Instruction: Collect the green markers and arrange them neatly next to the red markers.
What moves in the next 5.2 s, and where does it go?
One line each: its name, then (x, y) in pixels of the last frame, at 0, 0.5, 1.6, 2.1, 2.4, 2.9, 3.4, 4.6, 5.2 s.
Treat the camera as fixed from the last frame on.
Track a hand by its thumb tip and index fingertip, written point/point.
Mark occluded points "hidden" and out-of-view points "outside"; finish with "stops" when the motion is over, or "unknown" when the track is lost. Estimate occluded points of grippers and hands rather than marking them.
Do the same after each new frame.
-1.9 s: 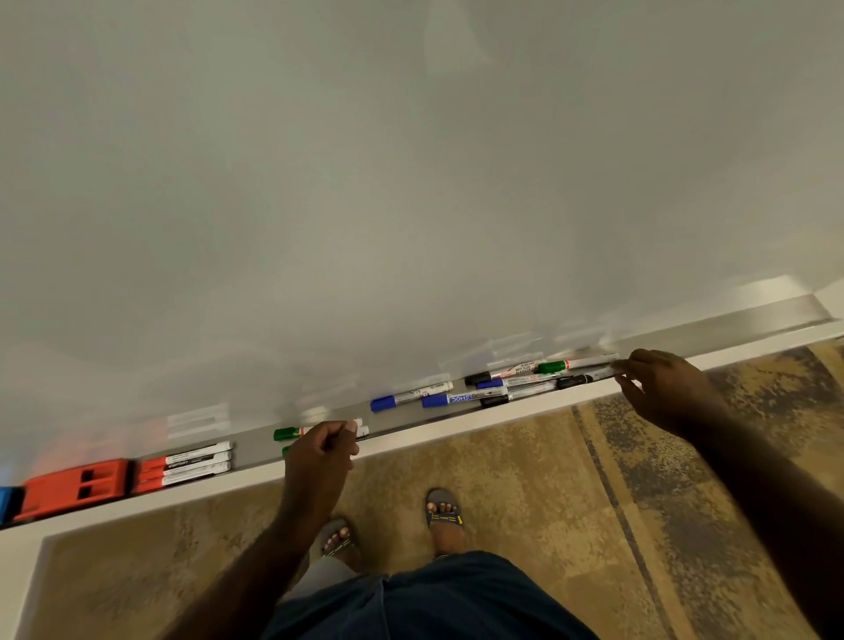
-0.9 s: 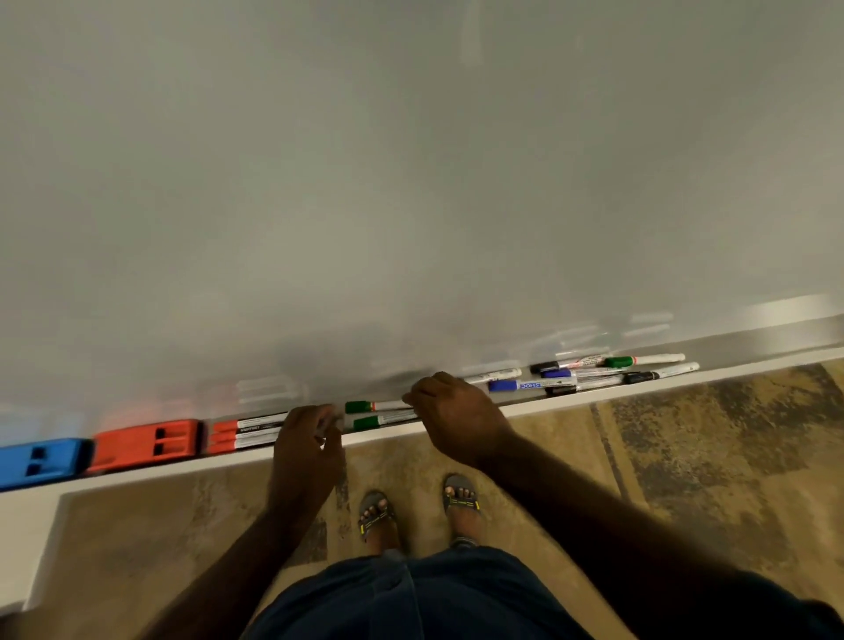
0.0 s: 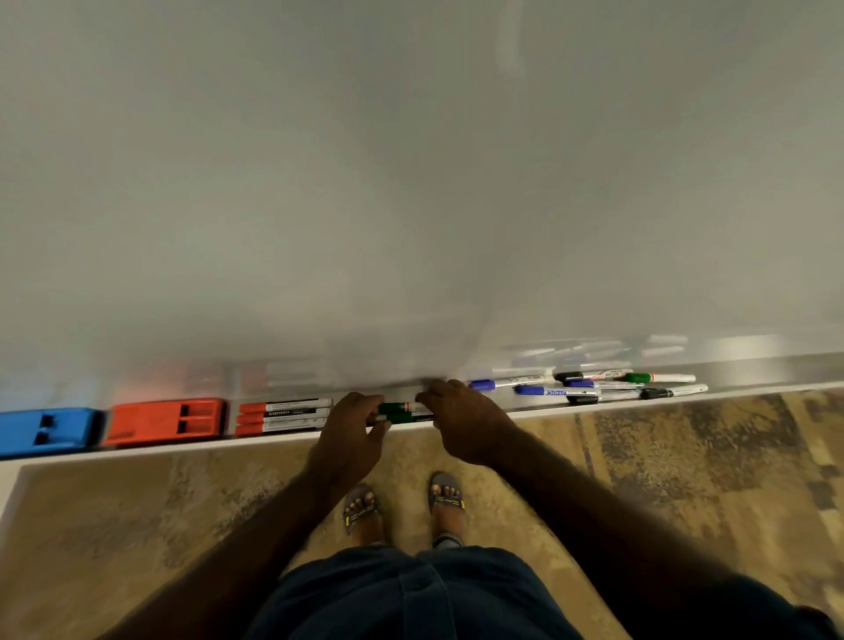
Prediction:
green-capped marker: (410, 408) (422, 404) (488, 418) (527, 418) (537, 422) (542, 434) (523, 438) (388, 411) (386, 405)
green-capped marker: (414, 417) hidden (475, 425) (508, 426) (517, 429) (523, 440) (509, 446) (385, 422) (385, 415)
green-capped marker: (659, 377) (659, 377) (659, 377) (659, 377) (652, 380) (652, 378) (562, 416) (402, 398) (395, 393)
left hand: (386, 422)/(381, 398) (381, 417)/(378, 404) (492, 414)/(492, 404) (529, 405)/(531, 399) (539, 408)/(543, 403) (547, 419)/(547, 415) (523, 427)/(530, 422) (387, 399)/(392, 394) (344, 393)/(363, 396)
right hand: (438, 421)/(419, 397) (432, 406)/(425, 399) (507, 431)/(501, 422) (632, 391)/(620, 378) (690, 394)/(660, 375) (689, 393)/(665, 376) (584, 424)/(568, 412) (428, 411)/(426, 404) (419, 404)/(418, 392)

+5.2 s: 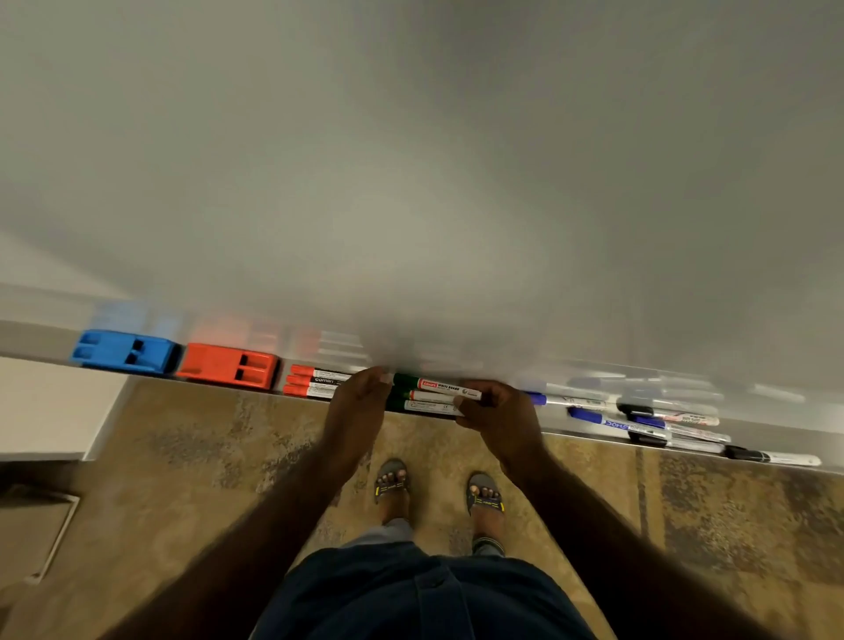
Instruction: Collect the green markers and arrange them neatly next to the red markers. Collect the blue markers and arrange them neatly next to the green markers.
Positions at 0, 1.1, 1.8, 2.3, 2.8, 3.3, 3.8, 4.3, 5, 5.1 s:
blue-capped marker: (615, 424) (615, 424) (615, 424) (608, 422) (603, 422) (574, 435) (526, 438) (502, 430) (510, 425) (516, 423)
blue-capped marker: (570, 401) (570, 401) (570, 401) (570, 401) (570, 401) (570, 401) (565, 403) (550, 410) (541, 412) (537, 410)
left hand: (386, 377)/(404, 383) (387, 378)/(388, 370) (401, 381)/(393, 362) (516, 420)/(520, 409) (595, 442)/(606, 443) (593, 437)/(604, 438) (532, 433)/(544, 437) (502, 423)/(513, 427) (515, 412)/(529, 419) (522, 411)/(538, 415)
right hand: (459, 403)/(460, 391) (472, 398)/(470, 388) (509, 407)/(505, 398) (616, 440)/(608, 423) (635, 441)/(623, 431) (619, 454)/(605, 451) (586, 419)/(577, 406) (571, 420)/(565, 412) (540, 417)/(558, 433) (538, 415)/(553, 424)

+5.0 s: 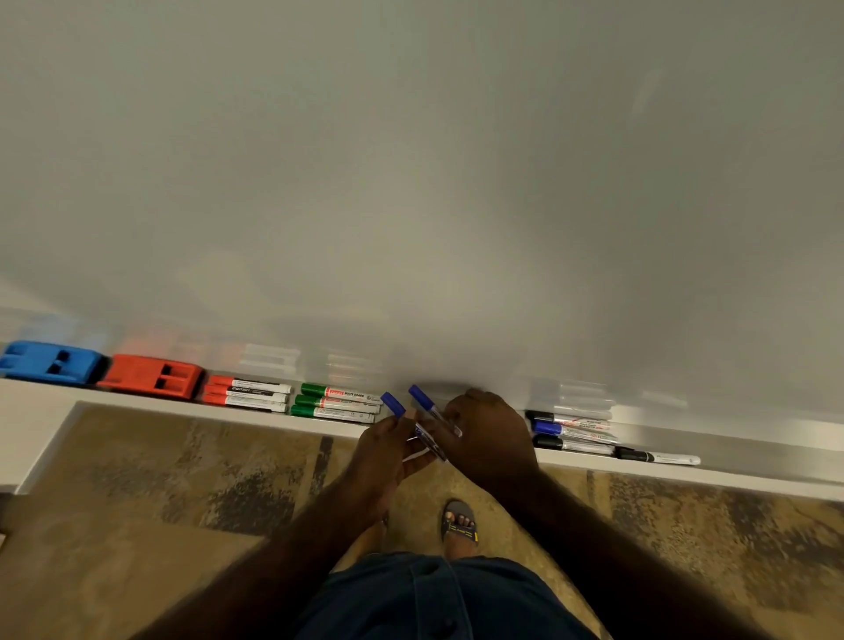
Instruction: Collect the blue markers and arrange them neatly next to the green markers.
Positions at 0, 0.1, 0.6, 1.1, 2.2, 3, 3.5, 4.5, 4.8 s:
blue-capped marker: (415, 428) (421, 425) (425, 434) (436, 442) (437, 451) (429, 453) (433, 451) (436, 437) (423, 438)
blue-capped marker: (437, 412) (435, 411) (435, 429) (447, 439) (448, 449) (440, 450) (444, 449) (446, 430) (432, 428)
blue-capped marker: (575, 433) (575, 433) (575, 433) (567, 429) (553, 429) (521, 428) (518, 430) (468, 415) (445, 422)
left hand: (413, 412)/(429, 420) (418, 410)/(435, 415) (434, 423)/(440, 424) (441, 429)/(448, 431) (440, 437)/(450, 441) (432, 439)/(444, 443) (436, 440)/(446, 442) (439, 424)/(453, 424) (432, 418)/(441, 418)
right hand: (424, 411)/(450, 431) (427, 412)/(446, 422) (444, 435)/(443, 433) (594, 441)/(575, 430) (593, 454)/(577, 444) (540, 446)/(531, 435) (536, 453)/(526, 438) (465, 411)/(459, 404) (453, 416)/(442, 414)

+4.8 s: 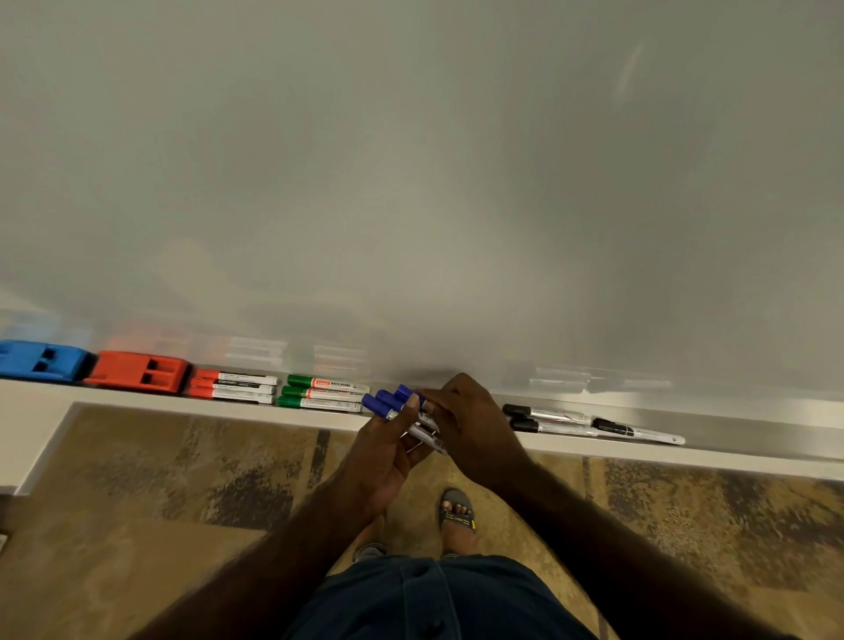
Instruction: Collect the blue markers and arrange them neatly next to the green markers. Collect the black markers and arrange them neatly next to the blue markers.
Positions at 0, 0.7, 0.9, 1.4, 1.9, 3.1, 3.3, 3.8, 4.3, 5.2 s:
blue-capped marker: (405, 424) (393, 419) (400, 416) (421, 416) stops
blue-capped marker: (414, 414) (402, 409) (407, 407) (424, 407) stops
blue-capped marker: (427, 408) (423, 400) (426, 399) (439, 397) (435, 394) (424, 391) stops
left hand: (413, 404)/(424, 404) (399, 396)/(402, 392) (400, 400)/(399, 397) (381, 396)/(390, 391) (389, 390)/(394, 388) (379, 386)/(394, 393) (378, 384)/(393, 393) (399, 382)/(409, 395) (469, 405)/(479, 415) (535, 431)/(536, 435)
right hand: (433, 401)/(423, 399) (442, 420)/(446, 406) (445, 419)/(449, 405) (457, 410)/(460, 399) (452, 404)/(459, 395) (462, 394)/(458, 402) (458, 395)/(454, 400) (523, 403)/(520, 392) (595, 430)/(576, 415) (570, 431)/(554, 423)

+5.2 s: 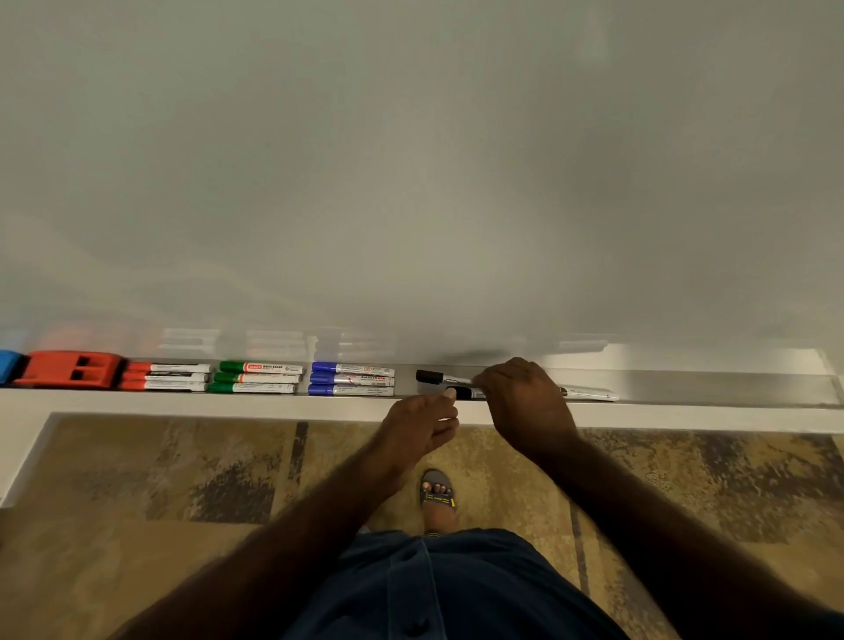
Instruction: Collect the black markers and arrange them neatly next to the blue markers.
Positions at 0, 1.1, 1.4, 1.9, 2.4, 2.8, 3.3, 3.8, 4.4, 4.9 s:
black-capped marker: (455, 381) (413, 407) (413, 408) (414, 414) (415, 415) (417, 414) (419, 408) (411, 391) (443, 392) (452, 392)
black-capped marker: (479, 393) (478, 389) (459, 380) (423, 409) (427, 412) (430, 411) (430, 405) (420, 380) (446, 380) (455, 380)
black-capped marker: (579, 393) (579, 393) (579, 393) (579, 393) (561, 391) (519, 386) (442, 397) (436, 373) (463, 369) (462, 370)
left hand: (452, 394)/(456, 399) (419, 397)/(432, 396) (418, 397)/(429, 396) (425, 398)/(434, 398) (426, 399)/(435, 396) (428, 398)/(438, 396) (436, 388)/(443, 392) (413, 366)/(429, 361) (401, 365)/(410, 363) (410, 370)/(421, 387)
right hand: (494, 393)/(478, 387) (501, 395)/(487, 387) (479, 390)/(474, 394) (447, 419)/(438, 406) (578, 403)/(549, 385) (523, 390)/(510, 379) (441, 400)/(429, 387) (456, 391)/(456, 385) (482, 387)/(485, 376) (480, 383)/(484, 374)

